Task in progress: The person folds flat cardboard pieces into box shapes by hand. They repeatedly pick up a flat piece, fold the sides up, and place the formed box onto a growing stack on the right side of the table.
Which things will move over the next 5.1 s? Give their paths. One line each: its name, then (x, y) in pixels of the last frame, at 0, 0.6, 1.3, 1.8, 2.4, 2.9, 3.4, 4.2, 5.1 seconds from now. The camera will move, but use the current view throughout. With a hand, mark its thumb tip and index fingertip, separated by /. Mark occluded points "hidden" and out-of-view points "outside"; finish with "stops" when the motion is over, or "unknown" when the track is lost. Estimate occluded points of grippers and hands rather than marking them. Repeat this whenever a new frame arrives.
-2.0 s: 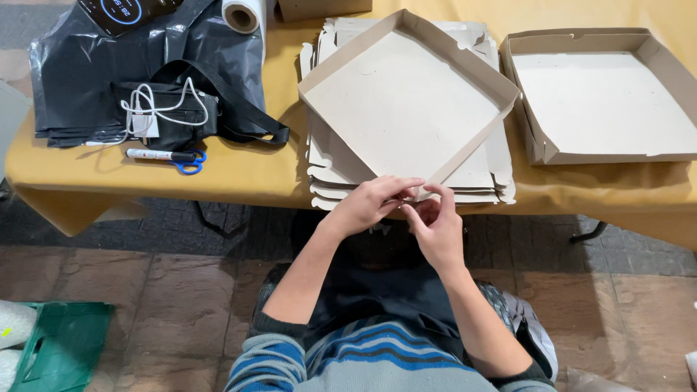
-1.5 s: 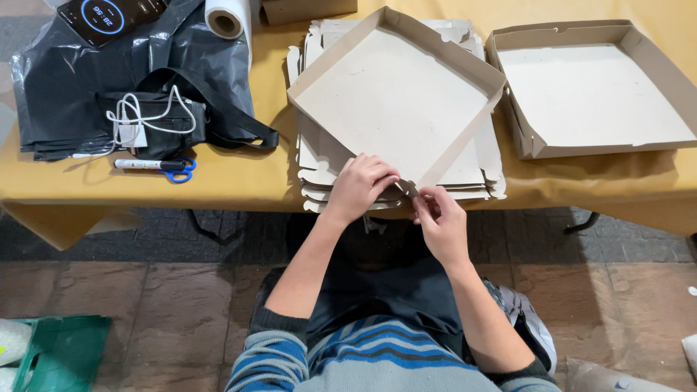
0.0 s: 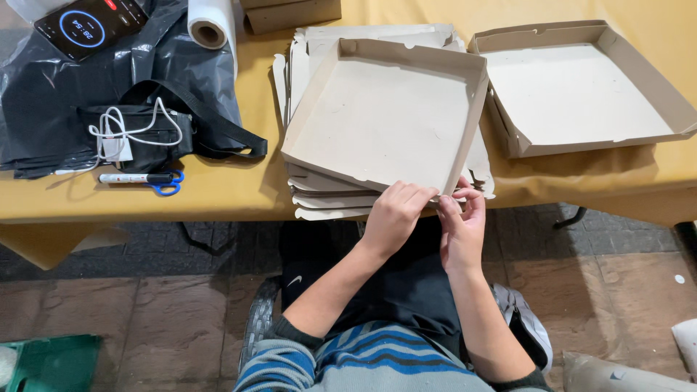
cardboard box tray: (387, 120) (383, 133) (391, 128) (511, 80) (608, 68) (590, 64) (576, 76) (587, 78) (587, 78)
left hand: (422, 197)/(436, 192) (393, 207)/(396, 197) (309, 199)/(289, 174) (416, 151)/(399, 123) (557, 116)/(522, 79) (550, 107)/(510, 79) (533, 122)/(527, 88) (421, 197)/(420, 180) (403, 157)/(421, 150)
right hand: (444, 195)/(457, 198) (473, 195)/(480, 194) (507, 190)/(509, 185) (638, 151)/(641, 139) outside outside (694, 113)/(694, 97) (575, 150)/(571, 149) (507, 151)/(497, 147)

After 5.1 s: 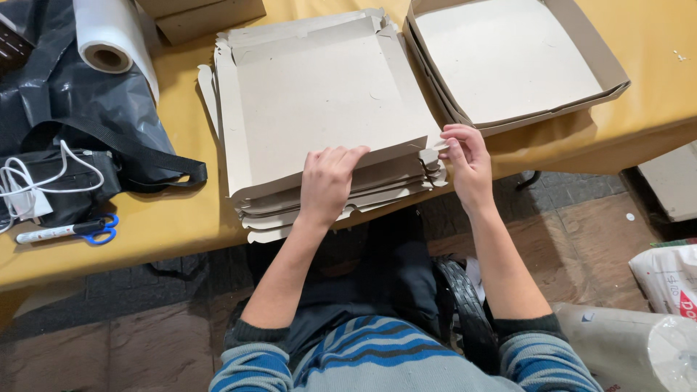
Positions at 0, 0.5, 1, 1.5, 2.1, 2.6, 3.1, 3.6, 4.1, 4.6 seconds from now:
cardboard box tray: (321, 103) (324, 104) (324, 105) (336, 106) (317, 131) (322, 113) (332, 89) (345, 104) (352, 121) (343, 137)
left hand: (349, 161)/(367, 150) (358, 158)/(376, 148) (360, 159)/(376, 148) (302, 202)/(309, 195) (328, 243)/(327, 239) (367, 202)/(379, 185) (369, 205)/(388, 179) (358, 201)/(371, 174) (273, 207)/(262, 199) (312, 251)/(313, 250)
right hand: (450, 139)/(441, 136) (433, 133)/(443, 117) (432, 133)/(442, 132) (453, 127)/(458, 129) (432, 136)/(437, 120) (381, 191)/(407, 150) (372, 194)/(410, 141) (404, 177)/(430, 142) (470, 157)/(464, 142) (471, 144)/(479, 125)

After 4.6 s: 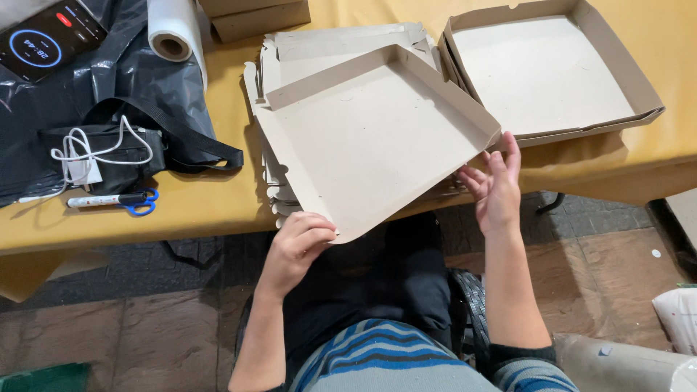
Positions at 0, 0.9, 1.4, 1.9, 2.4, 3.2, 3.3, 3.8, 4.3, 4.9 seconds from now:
cardboard box tray: (372, 139) (356, 119) (361, 118) (365, 119) (371, 136) (369, 136) (372, 130) (371, 123) (372, 116) (376, 117)
left hand: (336, 241)/(337, 239) (382, 207)/(401, 192) (384, 215)/(409, 187) (382, 209)/(397, 187) (296, 220)/(274, 201) (365, 235)/(364, 221) (373, 227)/(371, 208) (384, 217)/(380, 207) (384, 206)/(396, 198) (383, 207)/(390, 186)
right hand: (498, 155)/(506, 138) (398, 213)/(419, 167) (389, 205)/(430, 167) (418, 189)/(437, 168) (487, 169)/(475, 156) (449, 164)/(484, 138) (429, 179)/(465, 145) (391, 217)/(439, 163) (388, 207)/(440, 163) (415, 195)/(447, 163)

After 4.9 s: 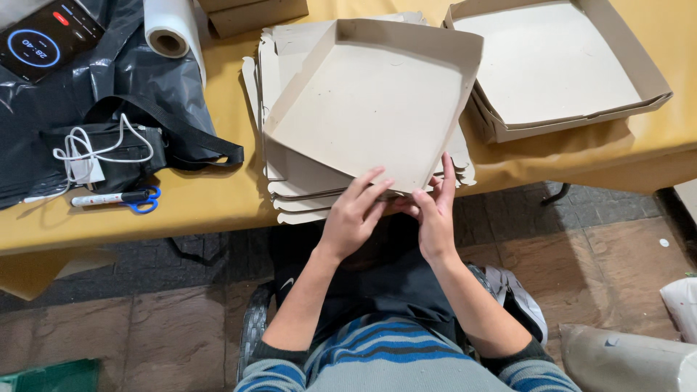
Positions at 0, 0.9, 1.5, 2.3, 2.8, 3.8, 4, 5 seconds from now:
cardboard box tray: (376, 109) (411, 103) (573, 60) (564, 62) (558, 62) (557, 56) (557, 56) (555, 49)
left hand: (384, 201)/(391, 179) (334, 182)/(314, 149) (514, 115)/(499, 86) (519, 110)/(495, 87) (511, 121)/(492, 92) (509, 119)/(494, 96) (506, 119)/(495, 95) (395, 185)/(390, 162)
right hand: (416, 188)/(448, 155) (546, 152)/(535, 127) outside outside/(678, 69) outside/(674, 79) (672, 88)/(660, 86) (671, 89)/(663, 85) (490, 139)/(488, 134)

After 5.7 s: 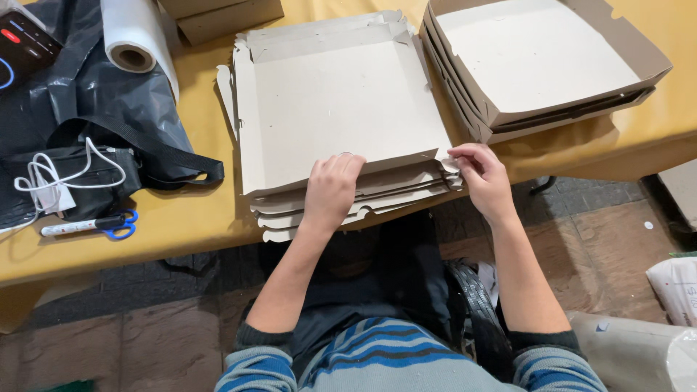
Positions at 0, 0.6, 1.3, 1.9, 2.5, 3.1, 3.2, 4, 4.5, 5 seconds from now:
cardboard box tray: (340, 103) (340, 107) (336, 113) (356, 114) (342, 128) (341, 120) (342, 119) (341, 110) (344, 111) (347, 104)
left hand: (352, 168)/(361, 165) (353, 167)/(364, 164) (365, 165)/(375, 164) (311, 206)/(308, 197) (319, 235)/(318, 230) (387, 218)/(392, 215) (389, 222)/(394, 219) (377, 212)/(394, 203) (397, 224)/(400, 198) (377, 193)/(381, 177)
right hand: (460, 160)/(450, 151) (460, 139)/(447, 137) (433, 148)/(437, 120) (472, 138)/(475, 132) (472, 128)/(471, 129) (406, 196)/(419, 155) (410, 197)/(421, 157) (402, 199)/(415, 157) (400, 195)/(420, 154) (395, 192)/(405, 154)

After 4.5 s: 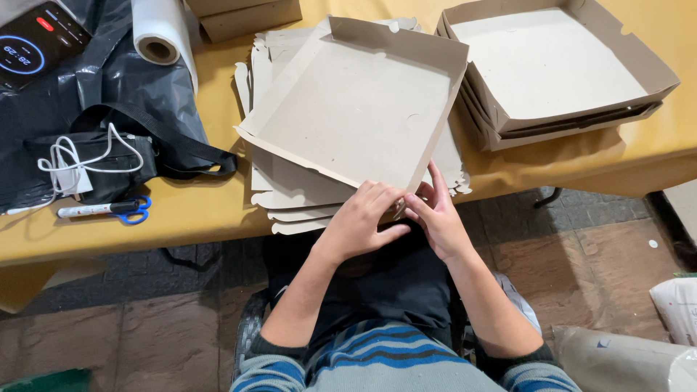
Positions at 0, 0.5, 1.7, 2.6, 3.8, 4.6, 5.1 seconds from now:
cardboard box tray: (357, 111) (360, 106) (373, 116) (355, 145) (340, 126) stops
left hand: (404, 223)/(408, 197) (385, 193)/(390, 177) (323, 192)/(327, 178) (348, 254)/(350, 252) (380, 224)/(387, 216) (371, 214)/(381, 203) (382, 215)/(383, 208)
right hand: (407, 196)/(428, 157) (403, 192)/(413, 156) (467, 177)/(466, 149) (470, 154)/(483, 130) (383, 223)/(414, 167) (381, 217)/(415, 167) (396, 205)/(420, 166)

